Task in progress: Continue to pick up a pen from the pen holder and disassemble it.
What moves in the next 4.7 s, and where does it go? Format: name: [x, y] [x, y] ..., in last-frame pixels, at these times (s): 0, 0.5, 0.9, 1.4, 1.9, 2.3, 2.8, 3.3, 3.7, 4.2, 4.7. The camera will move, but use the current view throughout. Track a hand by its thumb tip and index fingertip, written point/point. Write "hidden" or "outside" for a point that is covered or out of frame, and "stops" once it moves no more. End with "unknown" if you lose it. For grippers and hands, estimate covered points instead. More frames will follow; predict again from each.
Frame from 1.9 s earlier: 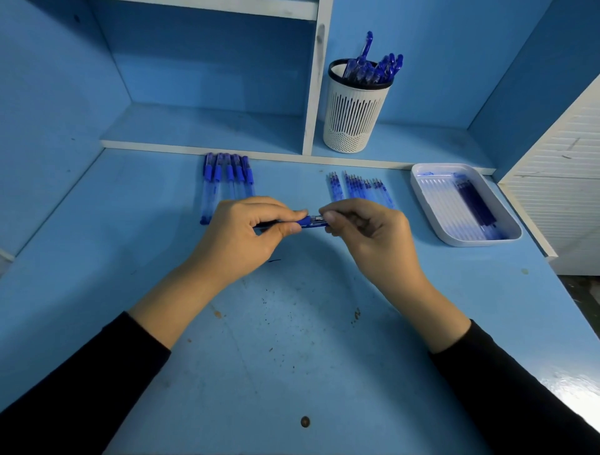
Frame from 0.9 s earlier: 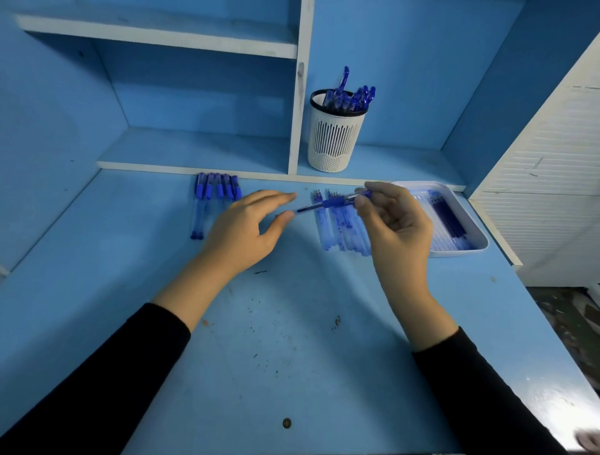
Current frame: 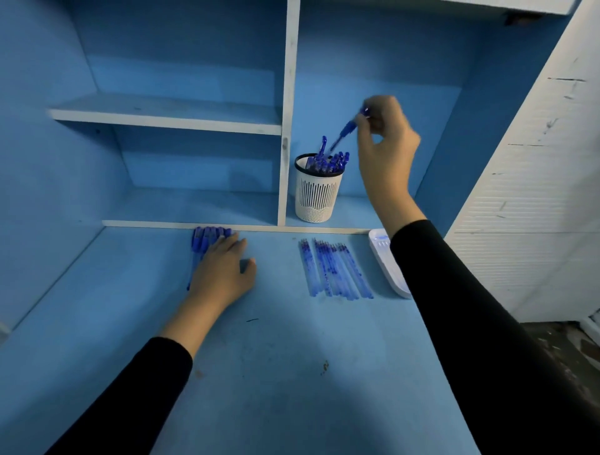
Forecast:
blue gel pen: [349, 129] [324, 165] hidden hidden hidden hidden hidden hidden hidden hidden hidden
blue gel pen: [230, 255] [230, 255] [230, 255] [230, 255] [238, 254] [239, 259] [237, 266] [251, 292] [253, 293] [244, 287] [234, 275]
clear pen cap with blue clip: [229, 239] [229, 239] [229, 239] [229, 239] [234, 240] [238, 230] [263, 243] [280, 284] [280, 286] [294, 266] [279, 289]
small metal pen tip cone: hidden hidden hidden hidden hidden hidden hidden hidden hidden [279, 275] [270, 264]
left hand: [248, 257]/[241, 237] [250, 253]/[242, 231] [203, 253]/[203, 233] [210, 264]/[203, 235] [210, 261]/[205, 234] [238, 246]/[240, 222] [254, 268]/[254, 243] [272, 297]/[273, 286] [266, 297]/[276, 285] [265, 288]/[271, 267] [250, 272]/[256, 257]
right hand: [367, 123]/[365, 115] [331, 170]/[326, 164] [251, 253]/[250, 243] [245, 263]/[236, 256] [259, 260]/[249, 252] [262, 271]/[260, 258] [281, 266]/[285, 245] [289, 285]/[289, 281] [290, 287]/[290, 284] [305, 264]/[309, 257] [286, 297]/[284, 290]

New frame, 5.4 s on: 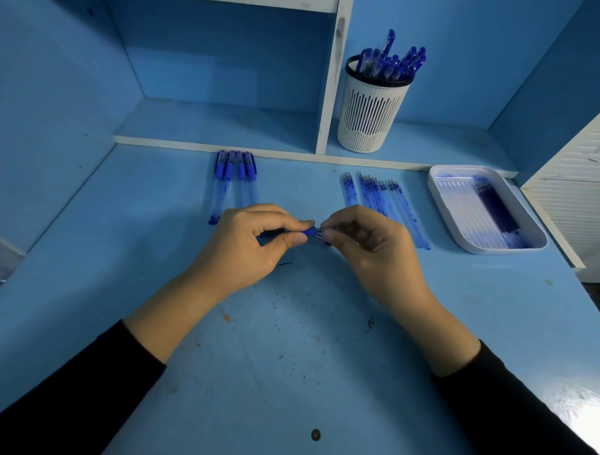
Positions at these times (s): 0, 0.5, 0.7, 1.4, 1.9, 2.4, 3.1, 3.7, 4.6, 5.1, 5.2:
blue gel pen: [284, 234] [282, 231] [281, 234] [281, 230] [274, 224] [279, 231] [278, 226] [291, 229] [299, 189] [305, 193] [314, 190]
small metal pen tip cone: [322, 232] [320, 229] [326, 231] [324, 227] [348, 227] [341, 248] stops
nearly empty pen refill: hidden hidden hidden hidden [312, 220] [318, 229] [338, 217] [359, 208] stops
left hand: [303, 233]/[308, 222] [302, 231]/[307, 219] [302, 233]/[308, 223] [299, 232]/[307, 219] [292, 224]/[298, 213] [297, 231]/[304, 220] [298, 226]/[304, 213] [312, 228]/[316, 214] [314, 184]/[319, 170] [322, 189]/[325, 177] [330, 187]/[334, 174]
right hand: [325, 233]/[324, 230] [322, 230]/[326, 227] [321, 239]/[325, 229] [320, 234]/[322, 222] [351, 229]/[359, 224] [343, 255]/[342, 247] [374, 215]/[372, 209] [397, 192]/[405, 176] [345, 182]/[339, 176] [352, 180]/[349, 176] [373, 174]/[371, 173]

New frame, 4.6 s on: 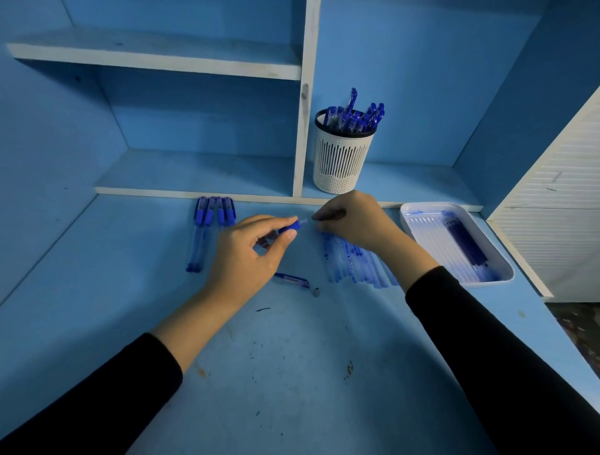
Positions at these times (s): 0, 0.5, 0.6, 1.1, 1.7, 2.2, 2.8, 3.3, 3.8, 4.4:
blue gel pen: [275, 235] [281, 238] [289, 235] [343, 233] [343, 227] [340, 229] [340, 228] [344, 225] [343, 222] [320, 232]
full blue ink refill: hidden hidden hidden hidden hidden hidden [458, 239] [415, 215] [417, 209] [368, 220]
left hand: [289, 229]/[293, 216] [296, 233]/[300, 221] [304, 231]/[307, 219] [359, 229]/[364, 218] [356, 226]/[360, 214] [356, 228]/[359, 216] [355, 229]/[361, 215] [362, 225]/[368, 213] [361, 222]/[365, 210] [341, 229]/[341, 216]
right hand: [321, 223]/[315, 217] [327, 222]/[325, 218] [346, 215]/[344, 214] [465, 241]/[459, 242] [482, 247]/[468, 240] [471, 243]/[456, 235] [470, 236]/[452, 230] [422, 216]/[426, 210] [429, 208]/[435, 203] [387, 226]/[387, 211]

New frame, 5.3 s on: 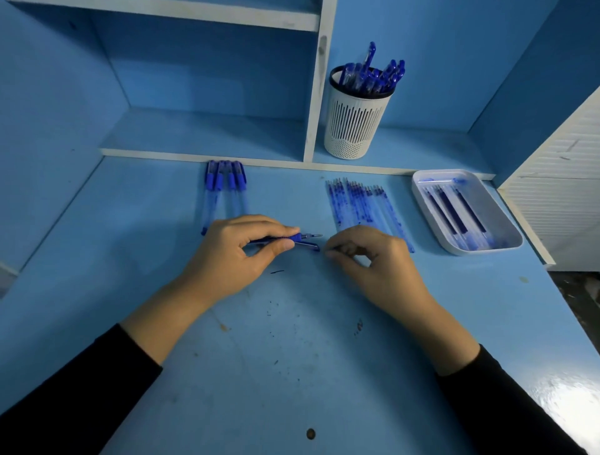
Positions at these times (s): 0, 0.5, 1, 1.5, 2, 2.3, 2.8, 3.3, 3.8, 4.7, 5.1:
blue gel pen: [270, 240] [279, 247] [279, 248] [280, 247] [278, 245] [276, 243] [275, 242] [255, 231] [257, 235] [271, 243] [276, 239]
clear pen cap with blue clip: [307, 245] [307, 245] [307, 245] [307, 245] [307, 245] [307, 245] [307, 245] [296, 243] [320, 236] [310, 242] [312, 237]
small metal pen tip cone: [329, 250] [318, 245] [318, 247] [322, 245] [319, 243] [318, 242] [315, 241] [295, 226] [296, 234] hidden hidden
left hand: [290, 240]/[294, 227] [296, 245]/[300, 233] [299, 246]/[304, 235] [296, 246]/[302, 234] [296, 245]/[301, 232] [296, 244]/[299, 232] [295, 241]/[296, 230] [273, 232]/[280, 218] [276, 239]/[283, 226] [290, 243]/[296, 230] [294, 237]/[298, 224]
right hand: [332, 253]/[327, 249] [322, 250]/[320, 242] [323, 246]/[322, 238] [319, 252]/[319, 242] [319, 248]/[327, 237] [318, 247]/[321, 235] [321, 238]/[319, 233] [315, 249]/[306, 242] [336, 232]/[327, 229] [323, 237]/[315, 232] [325, 232]/[316, 228]

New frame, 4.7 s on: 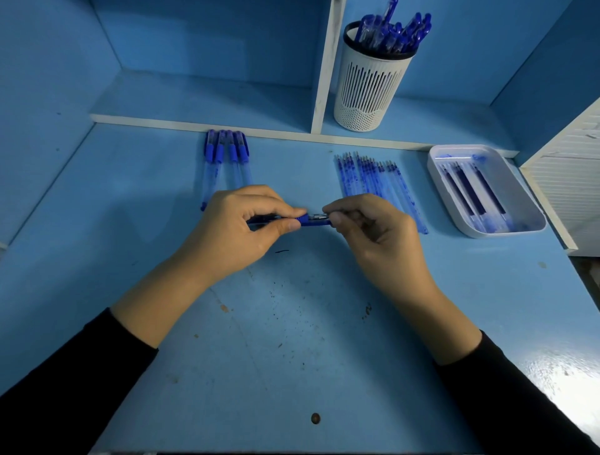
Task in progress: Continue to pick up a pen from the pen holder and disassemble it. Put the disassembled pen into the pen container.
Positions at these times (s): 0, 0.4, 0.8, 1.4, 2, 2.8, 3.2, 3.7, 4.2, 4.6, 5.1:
blue gel pen: [276, 220] [281, 216] [309, 198] [451, 151] outside hidden hidden hidden hidden hidden hidden
blue gel pen: [245, 167] [245, 167] [245, 167] [245, 167] [245, 167] [245, 167] [245, 167] [258, 172] [267, 169] [285, 187] [291, 214]
clear pen cap with blue clip: [317, 220] [320, 214] [350, 191] [509, 143] outside hidden hidden hidden hidden hidden hidden
clear pen cap with blue clip: [242, 144] [242, 144] [242, 144] [242, 144] [242, 144] [242, 144] [242, 144] [245, 147] [251, 137] [279, 139] [318, 187]
left hand: [297, 221]/[303, 207] [301, 215]/[305, 200] [315, 199]/[321, 182] [321, 168]/[313, 141] [317, 173]/[308, 146] [270, 165]/[261, 146] [224, 176]/[217, 143] [227, 179]/[217, 143] [238, 166]/[230, 130] [277, 171]/[273, 132] [297, 215]/[307, 190]
right hand: [332, 215]/[324, 210] [334, 210]/[325, 205] [353, 190]/[364, 175] [505, 146]/[528, 146] outside [331, 138]/[326, 129] [262, 182]/[254, 168] [265, 185]/[260, 173] [284, 183]/[278, 170] [296, 217]/[295, 197] [333, 197]/[334, 170]

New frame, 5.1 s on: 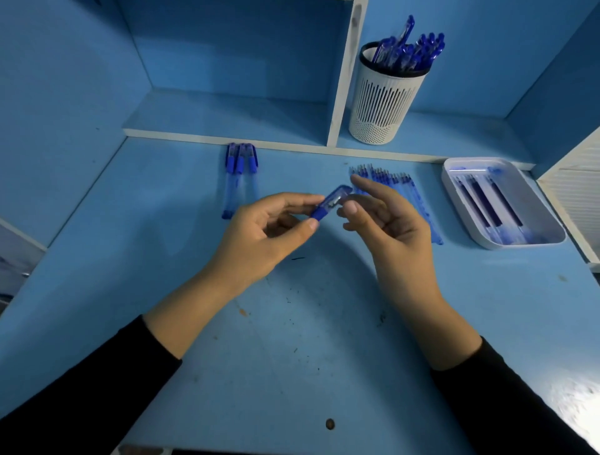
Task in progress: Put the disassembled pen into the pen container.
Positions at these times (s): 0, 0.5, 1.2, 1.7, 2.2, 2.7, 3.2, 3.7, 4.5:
blue gel pen: [309, 221] [317, 233] [311, 227] [285, 205] [284, 218] [292, 229] stops
clear pen cap with blue clip: [335, 197] [344, 214] [351, 199] [341, 214] [327, 236] stops
small metal pen tip cone: hidden hidden [336, 210] [319, 186] [326, 210] [329, 227] stops
left hand: [314, 223]/[324, 200] [327, 235]/[334, 216] [318, 228]/[333, 196] [296, 202]/[301, 180] [302, 216]/[308, 199] [304, 226]/[317, 209] stops
right hand: [349, 207]/[351, 181] [345, 217]/[359, 220] [358, 198]/[367, 200] [342, 221]/[354, 219] [321, 238]/[331, 218] [336, 229]/[330, 223] [330, 225]/[334, 220] [330, 236]/[333, 221] [336, 232]/[337, 225]

